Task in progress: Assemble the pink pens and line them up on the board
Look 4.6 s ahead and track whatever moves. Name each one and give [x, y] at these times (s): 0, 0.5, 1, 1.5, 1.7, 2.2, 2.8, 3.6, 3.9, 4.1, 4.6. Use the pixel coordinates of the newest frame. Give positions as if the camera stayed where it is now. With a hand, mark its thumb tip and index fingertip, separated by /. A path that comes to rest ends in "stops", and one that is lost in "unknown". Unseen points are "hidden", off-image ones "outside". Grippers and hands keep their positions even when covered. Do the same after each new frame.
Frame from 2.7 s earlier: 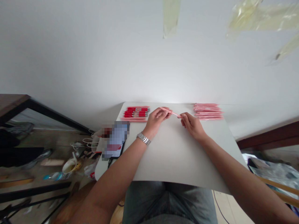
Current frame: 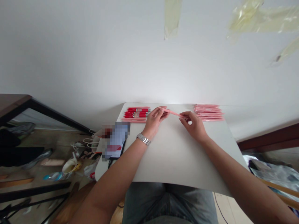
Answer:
pink pen: [171, 113] [171, 113] [172, 113] [172, 112] [172, 112] [172, 113] [172, 113] [174, 111] [179, 113] [181, 115] [180, 126]
left hand: [163, 109]/[166, 108] [164, 109]/[167, 110] [163, 109]/[164, 110] [162, 109]/[167, 109] [164, 109]/[168, 110] [163, 109]/[165, 109] [164, 109]/[165, 109] [165, 110]/[164, 109] [169, 115]/[169, 114] [173, 119]/[173, 118] [178, 124]/[178, 124]
right hand: [180, 118]/[181, 116] [182, 117]/[181, 118] [180, 118]/[182, 114] [181, 118]/[182, 117] [182, 117]/[182, 118] [180, 119]/[181, 113] [180, 119]/[180, 116] [183, 116]/[183, 111] [189, 111]/[188, 110] [192, 110]/[190, 109] [187, 114]/[183, 109]

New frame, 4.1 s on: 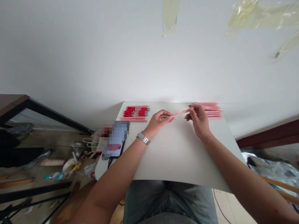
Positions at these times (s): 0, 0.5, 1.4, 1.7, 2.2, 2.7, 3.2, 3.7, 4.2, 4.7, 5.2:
pink pen: [180, 113] [179, 124] [179, 124] [179, 123] [180, 121] [180, 121] [180, 121] [180, 121] [180, 121] [180, 120] [182, 116]
left hand: [172, 118]/[172, 117] [178, 122]/[178, 122] [180, 126]/[175, 124] [180, 127]/[176, 124] [180, 126]/[177, 125] [180, 126]/[177, 125] [180, 126]/[177, 125] [180, 126]/[177, 125] [180, 126]/[177, 125] [180, 125]/[177, 124] [178, 123]/[176, 121]
right hand: [191, 108]/[190, 107] [186, 112]/[183, 108] [182, 115]/[183, 109] [183, 113]/[185, 108] [185, 112]/[186, 109] [185, 112]/[186, 109] [184, 112]/[186, 109] [184, 112]/[186, 109] [184, 112]/[186, 108] [185, 111]/[187, 108] [187, 112]/[187, 113]

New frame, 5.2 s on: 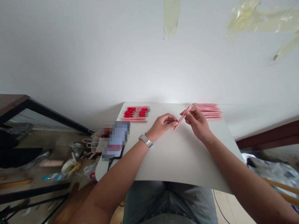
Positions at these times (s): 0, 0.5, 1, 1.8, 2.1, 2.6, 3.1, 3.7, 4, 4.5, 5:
pink pen: [182, 117] [200, 105] [204, 105] [205, 109] [206, 110] [205, 110] [206, 109] hidden hidden hidden hidden
left hand: [179, 124]/[177, 122] [165, 112]/[164, 113] [165, 113]/[164, 113] [165, 112]/[165, 113] [165, 112]/[165, 113] stops
right hand: [187, 113]/[187, 114] [200, 107]/[201, 105] [202, 107]/[199, 105] [205, 110]/[202, 109] [206, 112]/[202, 110] [205, 113]/[203, 111] [204, 109]/[203, 109] [187, 115]/[191, 119] [181, 119]/[184, 122] stops

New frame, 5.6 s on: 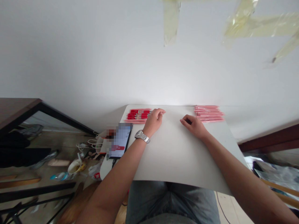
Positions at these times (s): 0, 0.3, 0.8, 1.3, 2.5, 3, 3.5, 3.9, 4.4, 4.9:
pink pen: [141, 109] [141, 109] [141, 109] [141, 109] [141, 109] [141, 109] [141, 109] [141, 109] [142, 108] [147, 104]
left hand: [162, 113]/[166, 114] [148, 110]/[151, 109] [143, 116]/[145, 113] [144, 118]/[145, 113] [142, 112]/[144, 112] [142, 109]/[142, 109] [142, 109]/[142, 109] [141, 109]/[141, 110] [141, 108]/[142, 109] [147, 106]/[148, 106]

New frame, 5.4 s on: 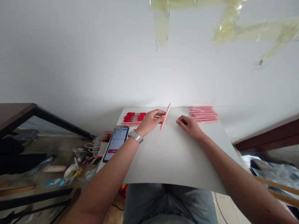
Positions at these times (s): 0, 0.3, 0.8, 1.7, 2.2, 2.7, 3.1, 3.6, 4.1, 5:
pink pen: [165, 116] [169, 117] [173, 122] [170, 116] [170, 119] stops
left hand: [166, 116]/[166, 115] [170, 117]/[169, 116] [172, 124]/[173, 123] [161, 113]/[163, 111] [164, 114]/[168, 113] [164, 114]/[168, 115] [164, 115]/[168, 115] [165, 114]/[168, 117] [166, 115]/[170, 119] [166, 115]/[169, 115]
right hand: [177, 121]/[179, 124] [175, 123]/[175, 126] [179, 117]/[178, 119] [179, 117]/[179, 119] [173, 123]/[170, 127] [173, 123]/[172, 129] [173, 123]/[174, 131] [172, 123]/[174, 129] [174, 121]/[173, 128] [173, 123]/[173, 123]

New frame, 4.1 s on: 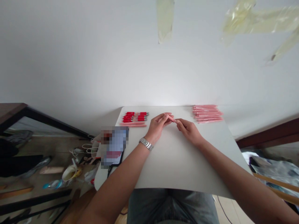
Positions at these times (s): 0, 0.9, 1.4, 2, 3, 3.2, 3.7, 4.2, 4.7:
right hand: [177, 121]/[176, 128] [175, 123]/[175, 123] [176, 123]/[177, 123] [177, 121]/[175, 119] [177, 124]/[177, 121] [177, 123]/[177, 120] [178, 121]/[175, 120] stops

